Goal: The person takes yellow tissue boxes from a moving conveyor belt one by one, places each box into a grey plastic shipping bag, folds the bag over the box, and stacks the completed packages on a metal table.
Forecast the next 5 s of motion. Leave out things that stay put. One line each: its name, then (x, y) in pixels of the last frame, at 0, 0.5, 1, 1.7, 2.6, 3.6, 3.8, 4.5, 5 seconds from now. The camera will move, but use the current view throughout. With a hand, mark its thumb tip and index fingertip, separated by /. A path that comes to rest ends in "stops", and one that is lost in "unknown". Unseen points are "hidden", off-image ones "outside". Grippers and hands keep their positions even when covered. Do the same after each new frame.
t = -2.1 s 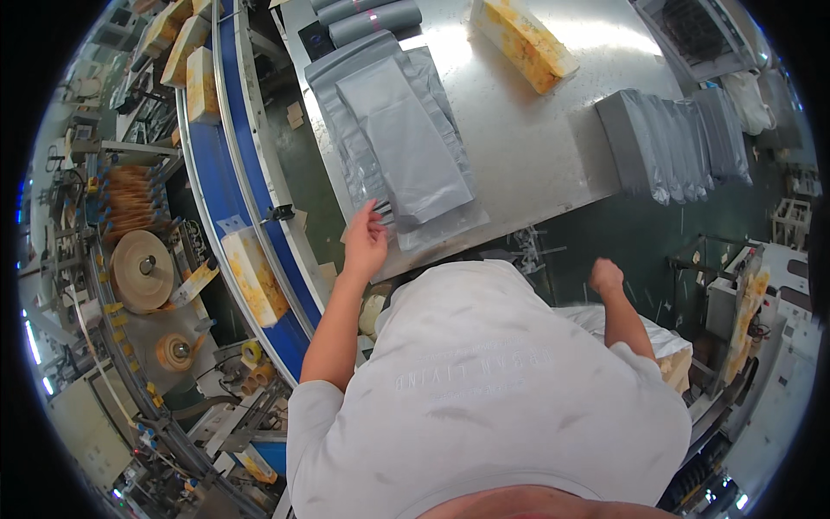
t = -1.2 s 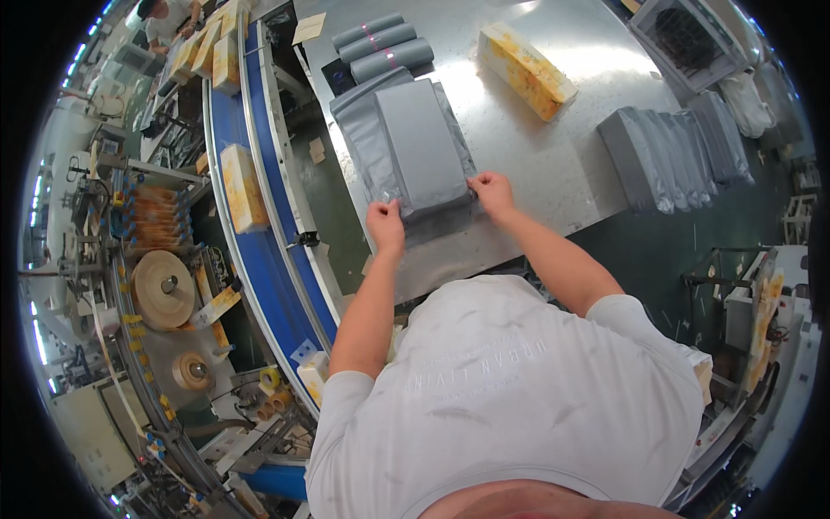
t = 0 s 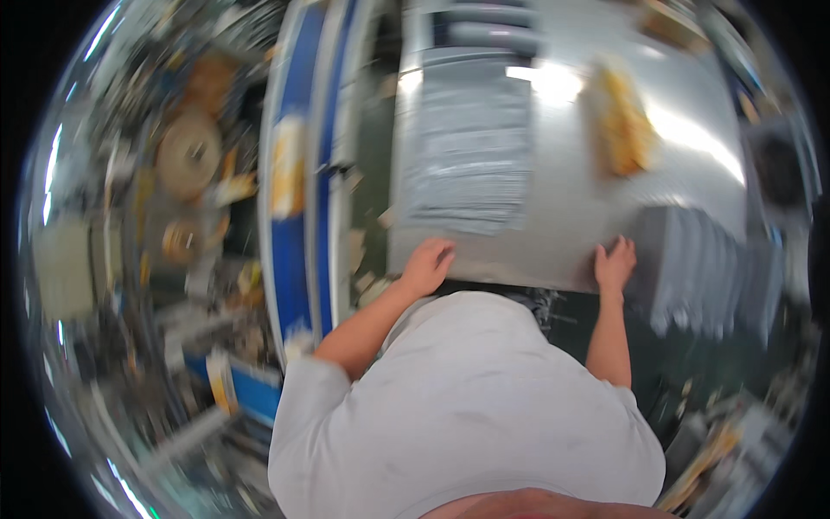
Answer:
grey plastic shipping bag: (473, 130) (473, 130) (473, 130) (463, 97) (460, 100) (460, 143) (461, 145) (455, 161) (470, 135)
yellow tissue box: hidden (299, 320) (273, 204) (467, 219) (475, 202) hidden hidden hidden hidden
left hand: (450, 257)/(451, 246) (308, 316)/(290, 309) (274, 204)/(245, 186) (448, 158)/(433, 130) (444, 146)/(439, 146) (417, 239)/(421, 240) (418, 242)/(421, 239) (422, 255)/(437, 251) (425, 196)/(414, 200)
right hand: (601, 249)/(622, 236) (558, 247)/(575, 226) (507, 230)/(519, 206) (501, 165)/(492, 144) (505, 167)/(507, 166) (430, 243)/(432, 230) (422, 242)/(425, 235) (547, 272)/(540, 253) (507, 197)/(507, 200)

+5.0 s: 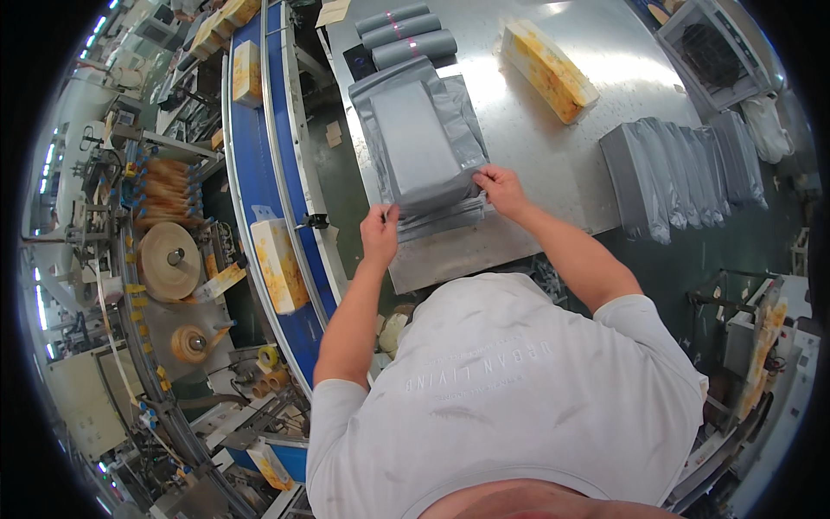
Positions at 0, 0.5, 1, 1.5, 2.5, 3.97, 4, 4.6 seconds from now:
grey plastic shipping bag: (418, 143) (410, 138) (614, 176) (608, 187) stops
grey plastic shipping bag: hidden hidden (405, 132) (402, 133) (414, 134) (401, 114) (405, 110) (401, 122)
yellow tissue box: hidden hidden hidden hidden (331, 367) (441, 220) (442, 219) (423, 233)
left hand: (400, 213)/(391, 220) (420, 201)/(408, 194) (413, 200)/(386, 174) (405, 207)/(369, 187) (341, 358)/(306, 356) (423, 178)/(407, 169) (423, 179)/(408, 171) (384, 204)/(383, 204)
right hand: (473, 184)/(474, 187) (436, 180)/(456, 167) (618, 223)/(641, 206) (451, 162)/(461, 139) (440, 209)/(423, 182) (456, 161)/(446, 134) (455, 155)/(449, 130) (451, 176)/(441, 157)

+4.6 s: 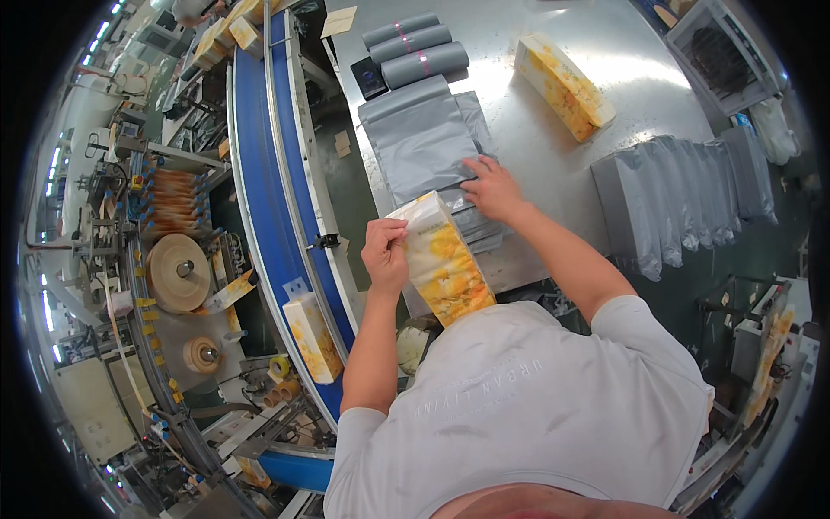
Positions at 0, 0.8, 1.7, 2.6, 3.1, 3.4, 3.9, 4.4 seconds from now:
grey plastic shipping bag: (419, 140) (414, 136) (426, 143) (433, 171) (442, 176) (433, 181) (432, 173) (428, 158)
yellow tissue box: (441, 259) (455, 252) (462, 238) hidden hidden hidden hidden hidden
left hand: (403, 231)/(402, 232) (444, 215)/(433, 191) (423, 220)/(419, 218) (430, 280)/(431, 279) (439, 293)/(437, 289) (430, 277)/(440, 271) (423, 265)/(423, 261) (427, 223)/(410, 211)
right hand: (470, 198)/(459, 179) (472, 193)/(453, 171) (488, 208)/(491, 207) (438, 276)/(434, 266) (572, 314)/(575, 312) (540, 265)/(525, 249) (494, 237)/(497, 236) (463, 217)/(473, 196)

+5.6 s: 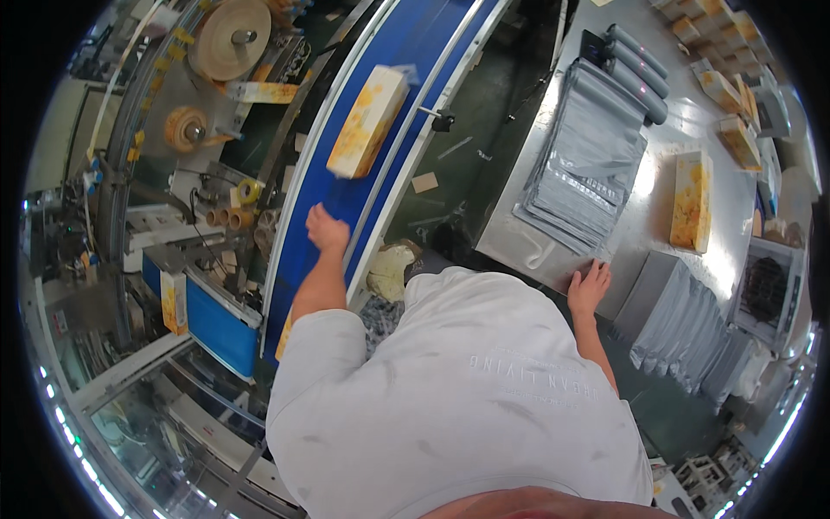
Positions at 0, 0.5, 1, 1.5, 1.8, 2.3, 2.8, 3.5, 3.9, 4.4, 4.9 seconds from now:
grey plastic shipping bag: (590, 145) (590, 145) (590, 145) (590, 145) (604, 118) (604, 127) (593, 132) (588, 165) (585, 177) (587, 180) (586, 166)
yellow tissue box: (285, 337) (285, 337) (329, 188) (582, 217) (570, 217) (562, 224) (556, 219) hidden hidden hidden hidden
left hand: (337, 219)/(320, 204) (347, 231)/(327, 210) (327, 184)/(306, 145) (567, 186)/(560, 150) (574, 157)/(564, 120) (576, 176)/(567, 153) (552, 176)/(543, 169) (508, 232)/(502, 232) (513, 241)/(514, 239) (527, 243)/(542, 241) (532, 197)/(526, 192)
right hand: (576, 272)/(595, 257) (573, 356)/(576, 350) (582, 268)/(586, 269) (582, 210)/(597, 195) (600, 190)/(603, 172) (608, 210)/(611, 193) (586, 215)/(586, 217) (540, 240)/(545, 227) (526, 258)/(529, 258) (592, 304)/(598, 286) (595, 237)/(591, 238)

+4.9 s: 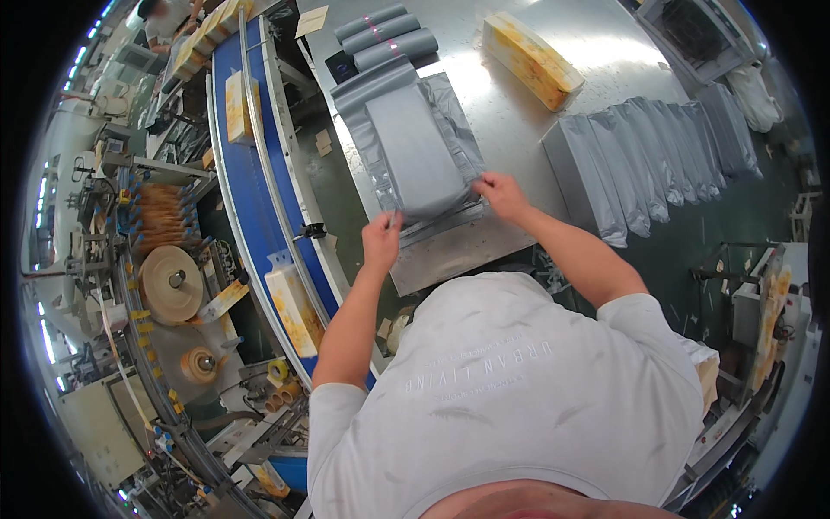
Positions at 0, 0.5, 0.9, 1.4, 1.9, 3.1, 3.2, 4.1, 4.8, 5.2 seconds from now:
grey plastic shipping bag: (418, 152) (419, 146) (544, 184) stops
grey plastic shipping bag: hidden hidden (395, 145) (395, 145) (395, 145) (380, 108) (389, 116) (412, 143) (412, 148) (412, 160)
yellow tissue box: hidden hidden (322, 374) (308, 341) (286, 235) (441, 201) (449, 199) (433, 205) hidden hidden
left hand: (401, 223)/(395, 223) (435, 213)/(421, 193) (377, 261)/(374, 254) (332, 350)/(305, 353) (302, 243)/(275, 229) (403, 158)/(387, 157) (417, 178)/(404, 173) (404, 231)/(400, 232) (413, 248)/(415, 247) (427, 257)/(428, 255)
right hand: (476, 192)/(475, 195) (451, 179)/(462, 169) (569, 231)/(587, 203) (525, 223)/(519, 197) (438, 165)/(434, 142) (444, 160)/(425, 142) (452, 155)/(442, 139) (481, 223)/(482, 224) (418, 246)/(416, 238) (457, 264)/(456, 253)

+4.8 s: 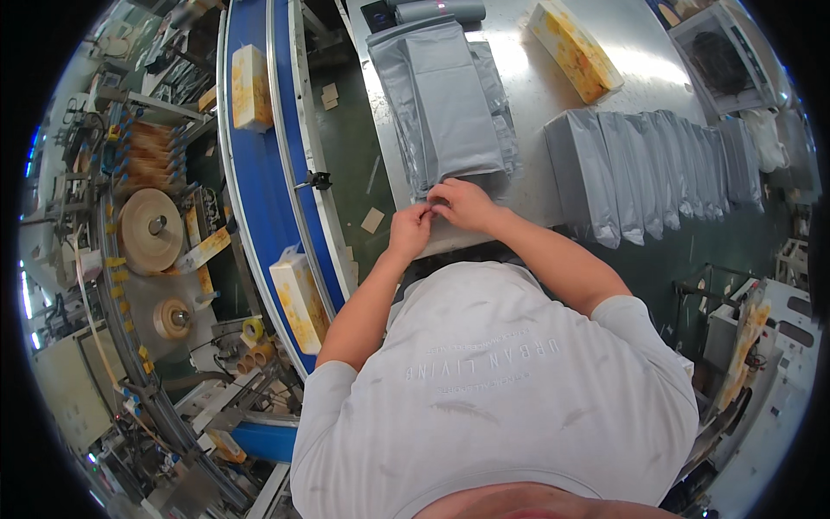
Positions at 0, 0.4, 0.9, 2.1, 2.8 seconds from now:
grey plastic shipping bag: (451, 106) (452, 119) (452, 125) (453, 97) (563, 177)
left hand: (430, 211)/(431, 210) (445, 222)/(446, 220) (423, 237)/(423, 230) (445, 165)/(438, 149) (544, 222)/(540, 178)
right hand: (438, 209)/(436, 200) (478, 233)/(478, 222) (566, 300)/(567, 297) (471, 145)/(486, 137) (670, 218)/(678, 220)

